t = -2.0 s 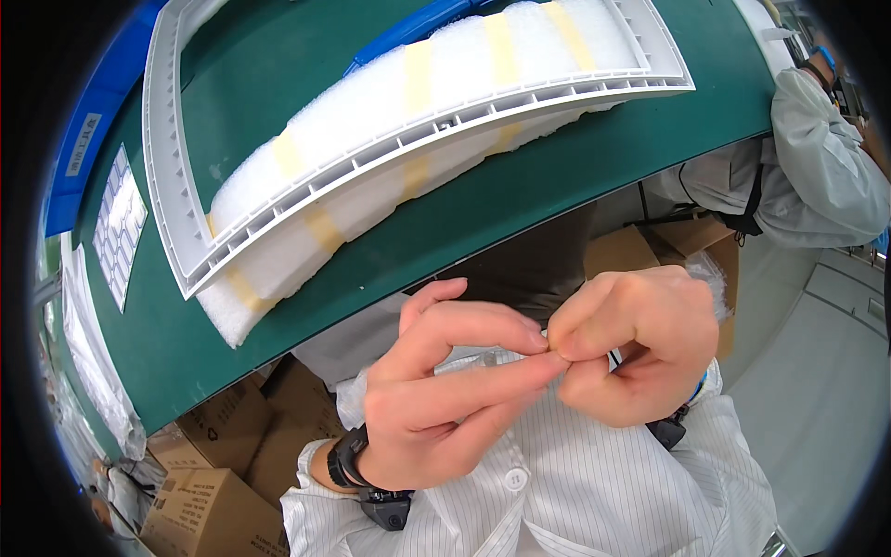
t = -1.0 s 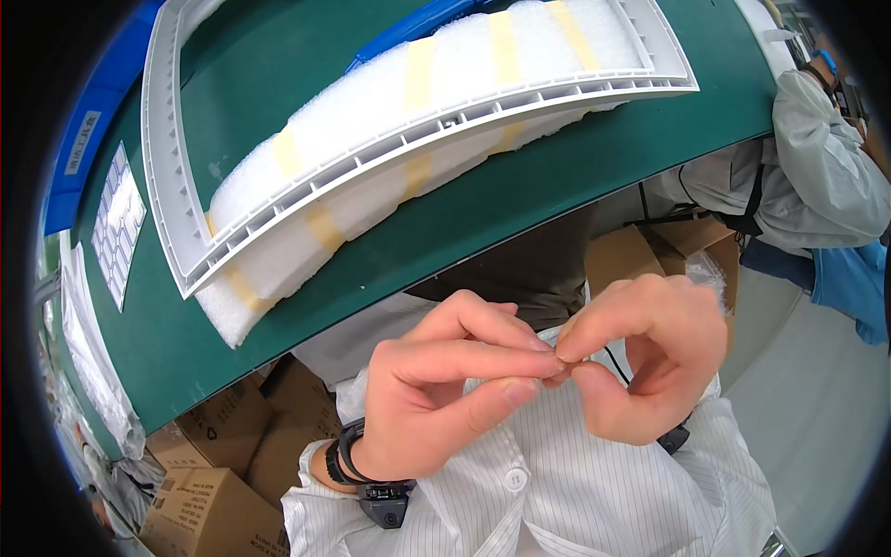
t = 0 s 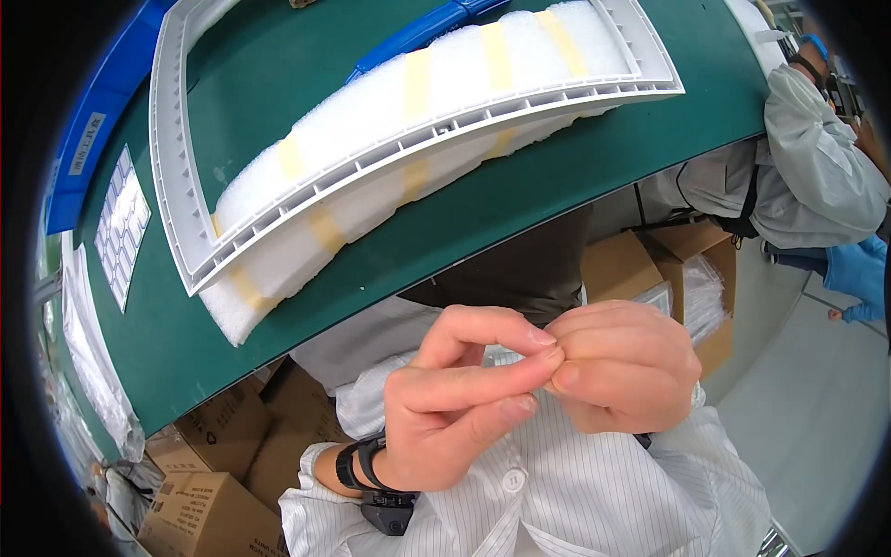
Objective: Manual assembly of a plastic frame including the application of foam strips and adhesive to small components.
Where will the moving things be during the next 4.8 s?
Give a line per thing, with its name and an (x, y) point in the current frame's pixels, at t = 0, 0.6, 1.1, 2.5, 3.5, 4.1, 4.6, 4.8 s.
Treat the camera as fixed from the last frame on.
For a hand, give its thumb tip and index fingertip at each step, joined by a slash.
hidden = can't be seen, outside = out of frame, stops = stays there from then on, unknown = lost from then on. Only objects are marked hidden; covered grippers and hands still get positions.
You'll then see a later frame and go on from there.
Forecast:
white rectangular plastic frame: (390, 81) (390, 81) (390, 81) outside (745, 26) (725, 37) hidden hidden
left hand: (527, 409)/(553, 375) (531, 423)/(560, 388) (504, 389)/(516, 373) (303, 296)/(294, 282) (300, 293)/(297, 278) (253, 381)/(244, 370) (72, 288)/(92, 281) unknown
right hand: (547, 376)/(550, 360) (549, 388)/(559, 383) (574, 361)/(588, 356) (583, 11)/(605, 30) (765, 136)/(757, 147) (778, 130)/(777, 124) (717, 79)/(708, 65) (669, 52)/(657, 47)

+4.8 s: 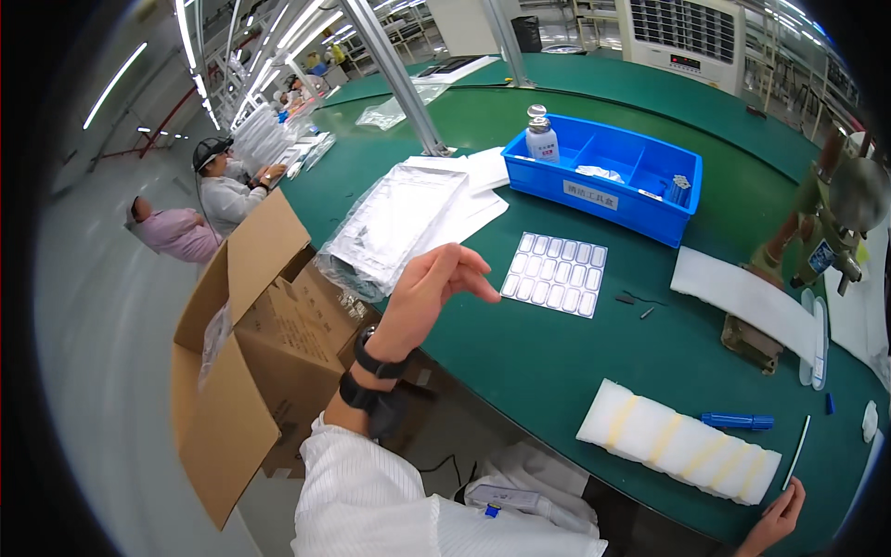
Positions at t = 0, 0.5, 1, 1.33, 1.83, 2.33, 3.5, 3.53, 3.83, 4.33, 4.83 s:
left hand: (455, 244)/(485, 275) (491, 336)/(526, 361) (612, 471)/(596, 497) (655, 531)/(628, 544) (637, 537)/(615, 548) (623, 547)/outside (630, 545)/outside (631, 546)/outside (630, 546)/outside (617, 536)/outside (624, 502)/(585, 524)

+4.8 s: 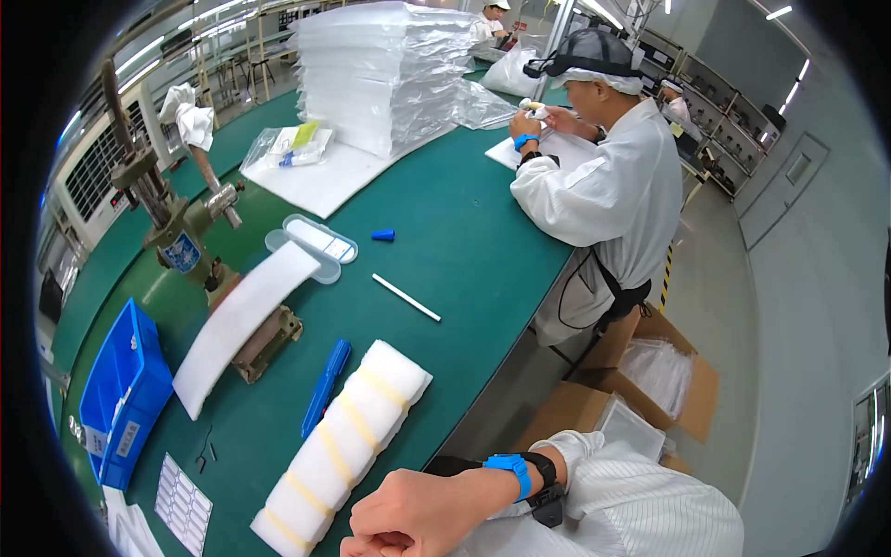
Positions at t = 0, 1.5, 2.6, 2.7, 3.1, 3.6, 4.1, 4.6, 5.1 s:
left hand: (367, 545)/outside (347, 530)/(353, 514) (340, 539)/(371, 530) (357, 542)/(389, 528) (401, 547)/(395, 539) (413, 553)/(398, 546) (416, 554)/(400, 549) (416, 552)/(405, 547) (411, 543)/(413, 529)
right hand: outside/(386, 544) (367, 536)/(365, 533) (380, 539)/(376, 537) (387, 534)/(381, 536) (411, 529)/(399, 526) (415, 537)/(400, 534) (420, 546)/(408, 544) (423, 544)/(411, 543) (418, 527)/(402, 521)

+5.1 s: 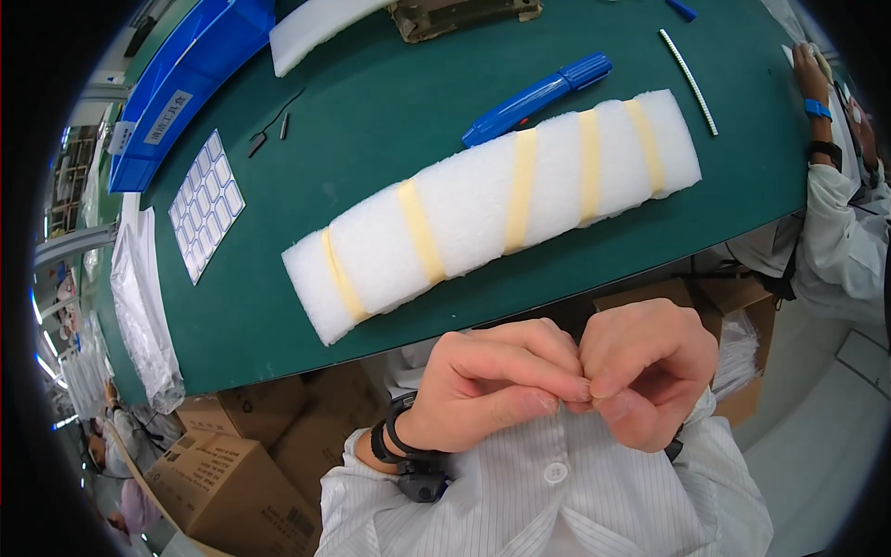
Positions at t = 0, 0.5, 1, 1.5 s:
left hand: (551, 408)/(579, 395) (545, 373)/(570, 346) stops
right hand: (587, 395)/(591, 383) (581, 347)/(585, 333) (577, 336)/(583, 330) (586, 336)/(579, 324)

